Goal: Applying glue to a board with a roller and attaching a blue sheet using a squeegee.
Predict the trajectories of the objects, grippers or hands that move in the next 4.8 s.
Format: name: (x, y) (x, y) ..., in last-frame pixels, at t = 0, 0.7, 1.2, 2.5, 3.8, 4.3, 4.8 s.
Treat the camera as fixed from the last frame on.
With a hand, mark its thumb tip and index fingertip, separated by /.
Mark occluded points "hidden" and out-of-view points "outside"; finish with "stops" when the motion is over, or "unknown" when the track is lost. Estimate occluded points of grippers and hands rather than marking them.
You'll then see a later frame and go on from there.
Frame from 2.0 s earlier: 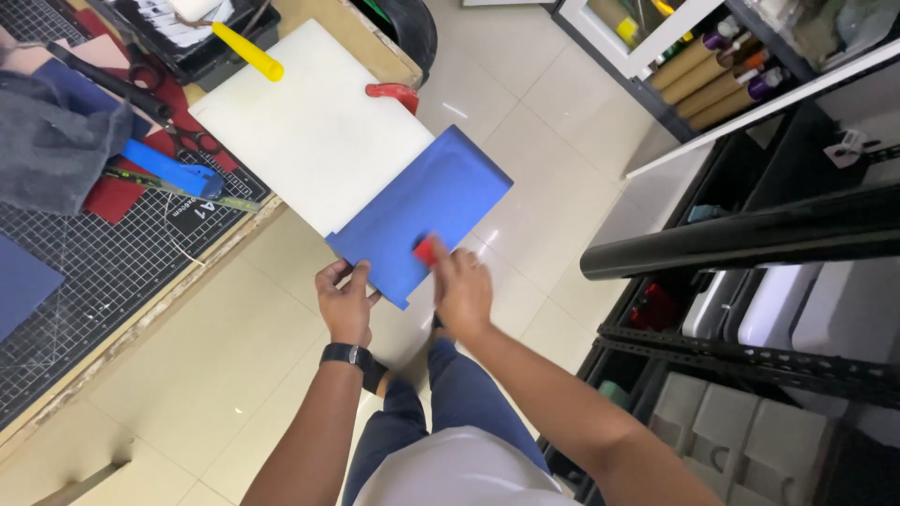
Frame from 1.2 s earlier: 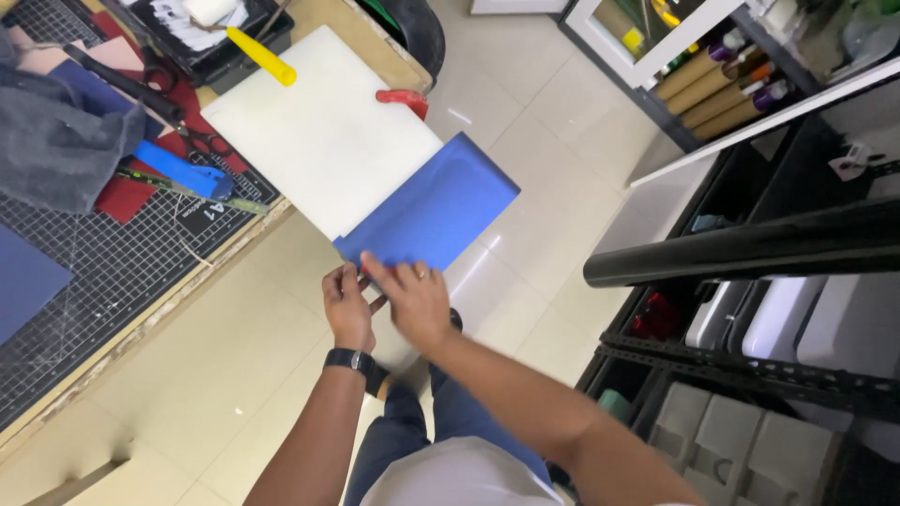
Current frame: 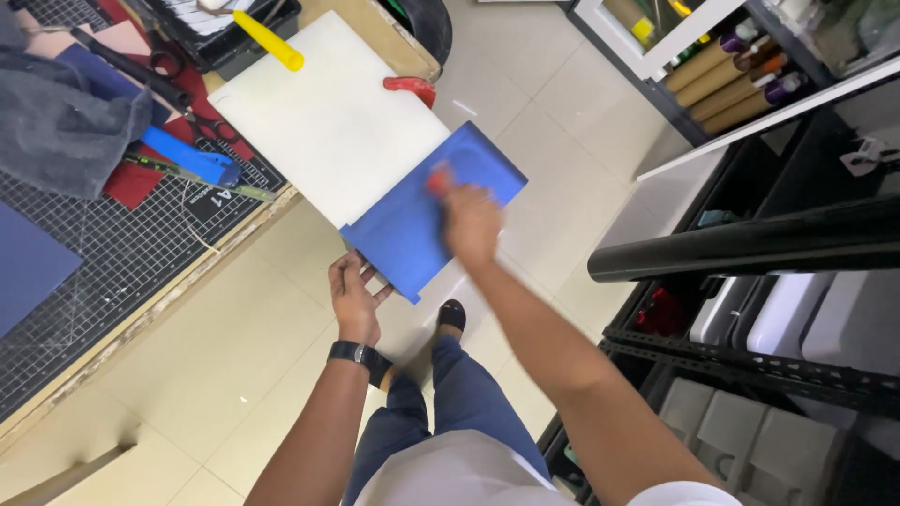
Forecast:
small red squeegee: (439, 181) (459, 197) (473, 209) (392, 263) (517, 195) (510, 173) (453, 231)
left hand: (354, 259)/(359, 254) (364, 255)/(356, 254) (390, 258)/(357, 256) (355, 255)/(356, 254) (445, 266)/(427, 230) (437, 263)/(424, 229) (438, 266)/(422, 226)
right hand: (453, 206)/(440, 177) (420, 270)/(398, 247) (473, 234)/(468, 203) (408, 265)/(387, 237) (518, 211)/(532, 180) (508, 202)/(506, 170) (476, 245)/(464, 219)

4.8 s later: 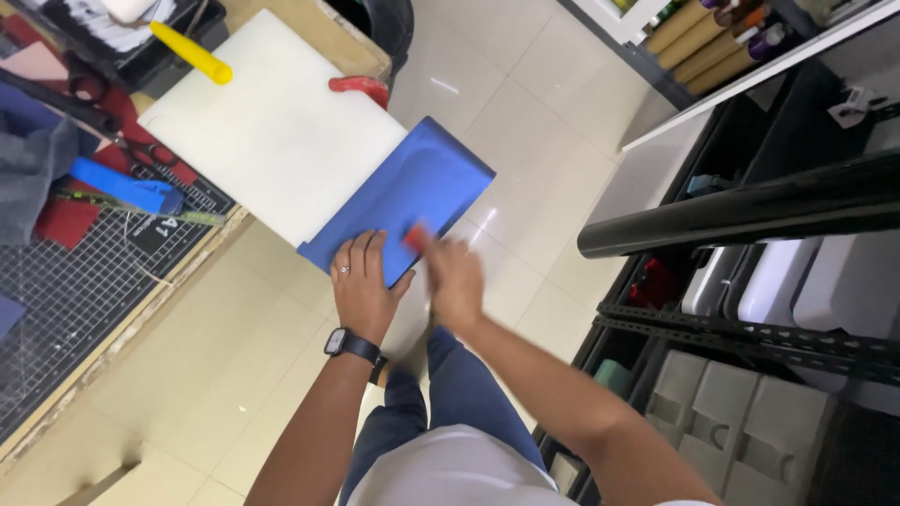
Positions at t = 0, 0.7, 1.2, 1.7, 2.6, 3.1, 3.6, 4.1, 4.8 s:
small red squeegee: (416, 239) (370, 297) (376, 281) (373, 304) (368, 292) (384, 294) (368, 289) (376, 286) (385, 289)
box covered with blue sheet: (398, 202) (393, 215) (394, 219) (391, 218) (388, 217) (388, 219) (387, 216) (391, 222) (393, 222)
left hand: (405, 276)/(382, 239) (394, 312)/(310, 268) (346, 303)/(310, 268) (352, 287)/(298, 266) (388, 295)/(324, 284) stops
right hand: (442, 251)/(426, 226) (397, 302)/(375, 277) (402, 288)/(380, 267) (388, 299)/(367, 291) (380, 290)/(357, 293) (390, 289)/(371, 303) (383, 285)/(367, 299) (381, 286)/(367, 300) (383, 294)/(369, 309)

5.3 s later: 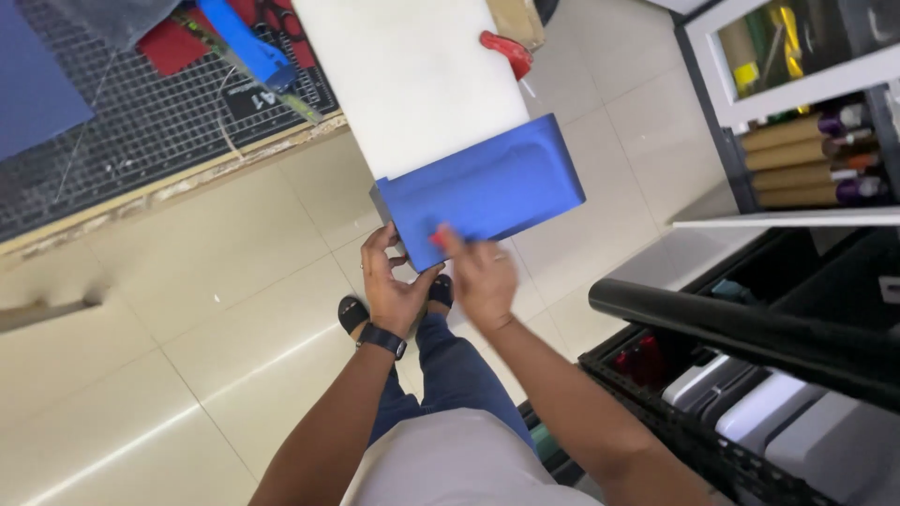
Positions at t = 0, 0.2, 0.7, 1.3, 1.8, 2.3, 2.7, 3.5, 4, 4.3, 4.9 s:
small red squeegee: (440, 239) (471, 228) (423, 247) (503, 210) (559, 138) (602, 155) (537, 214) (548, 177) (549, 191) (558, 201) (559, 215)
box covered with blue sheet: (478, 191) (476, 193) (482, 188) (481, 197) (477, 186) (475, 197) (463, 203) (459, 214) stops
left hand: (437, 269)/(390, 225) (437, 267)/(387, 225) (438, 269)/(390, 225) (441, 272)/(390, 228) (445, 272)/(391, 228) (442, 275)/(382, 225) (469, 253)/(487, 227) (549, 152)/(557, 138) (552, 150)/(547, 137) stops
right hand: (457, 258)/(446, 231) (476, 242)/(483, 215) (439, 263)/(441, 235) (505, 231)/(509, 201) (546, 175)/(546, 161) (591, 168)/(618, 143) (538, 222)/(547, 194) (557, 182)/(548, 175) (562, 188)/(549, 184) (570, 194)/(555, 192) (574, 208)/(558, 204)

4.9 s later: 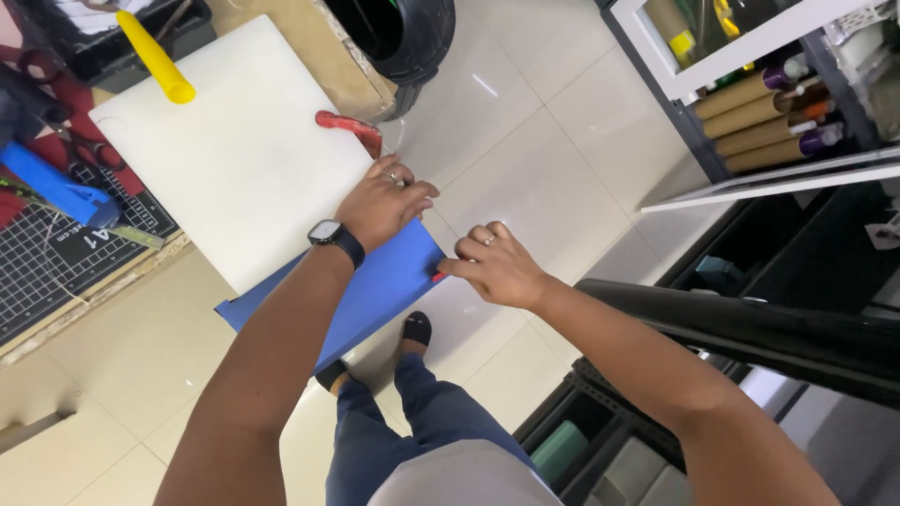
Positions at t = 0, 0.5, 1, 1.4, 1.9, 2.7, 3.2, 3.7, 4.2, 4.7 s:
small red squeegee: (439, 275) (457, 262) (442, 265) (403, 286) (454, 250) (405, 280) (313, 342) (384, 298) (280, 372) (321, 303)
left hand: (432, 200)/(428, 190) (419, 291)/(413, 238) (411, 287)/(402, 243) (395, 316)/(383, 259) (364, 324)/(351, 279) (342, 350)/(314, 302) (322, 351)/(259, 312) (325, 358)/(230, 332) (320, 349)/(231, 331) (328, 348)/(232, 329)
right hand: (451, 267)/(439, 262) (464, 272)/(472, 241) (456, 276)/(449, 246) (425, 291)/(418, 262) (451, 276)/(448, 246) (405, 302)/(402, 272) (346, 354)/(322, 328) (381, 322)/(365, 298) (323, 370)/(291, 348) (352, 316)/(326, 293)

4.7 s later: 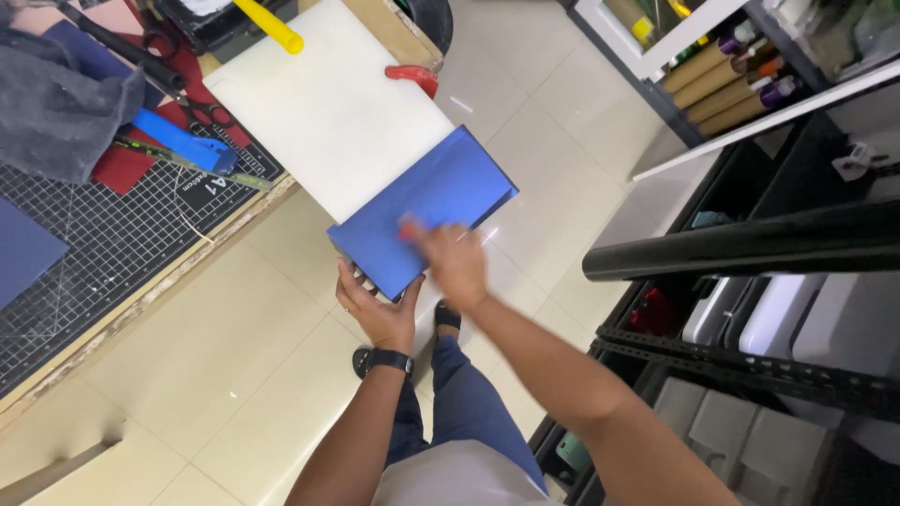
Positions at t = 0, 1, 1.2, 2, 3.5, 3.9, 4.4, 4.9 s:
small red squeegee: (409, 232) (411, 216) (434, 186) (429, 219) (411, 264) (410, 264) (391, 218) (425, 251)
left hand: (417, 275)/(339, 258) (420, 271)/(337, 261) (424, 277)/(334, 264) (451, 249)/(431, 230) (433, 263)/(341, 261) (434, 266)/(350, 259) (444, 261)/(355, 252) (442, 261)/(353, 250)
right hand: (435, 243)/(414, 220) (437, 218)/(429, 198) (444, 203)/(435, 185) (447, 210)/(428, 210) (422, 252)/(406, 253) (418, 251)/(404, 254) (413, 219)/(384, 219) (434, 237)/(410, 239)

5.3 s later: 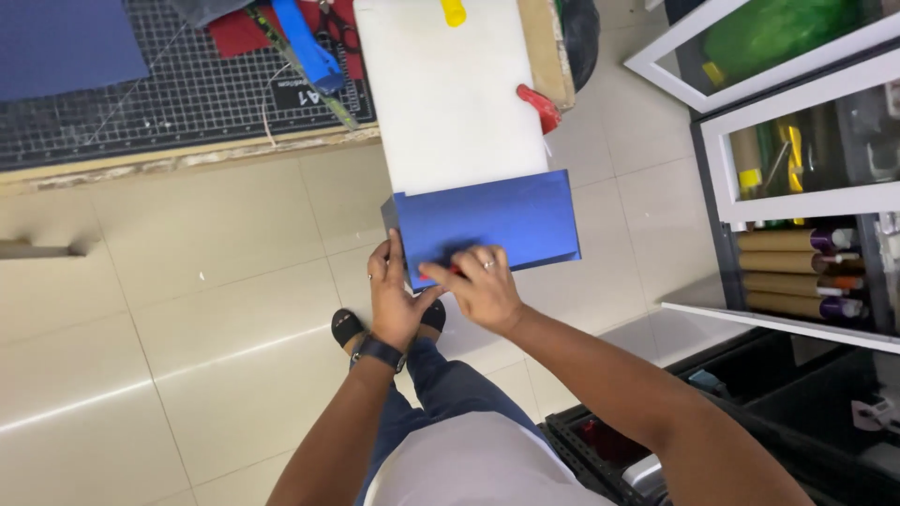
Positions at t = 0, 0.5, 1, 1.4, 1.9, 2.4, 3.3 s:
small red squeegee: (430, 273) (402, 217) (397, 252) (402, 290) (434, 279) (430, 278) (484, 257)
left hand: (449, 290)/(389, 233) (447, 289)/(392, 233) (443, 284)/(391, 236) (443, 283)/(390, 235) (445, 285)/(390, 233) (445, 285)/(390, 233) (464, 282)/(444, 229)
right hand: (447, 268)/(424, 255) (424, 231)/(403, 218) (420, 255)/(397, 238) (424, 276)/(401, 262) (437, 283)/(418, 274) (437, 285)/(418, 271) (497, 250)/(482, 243)

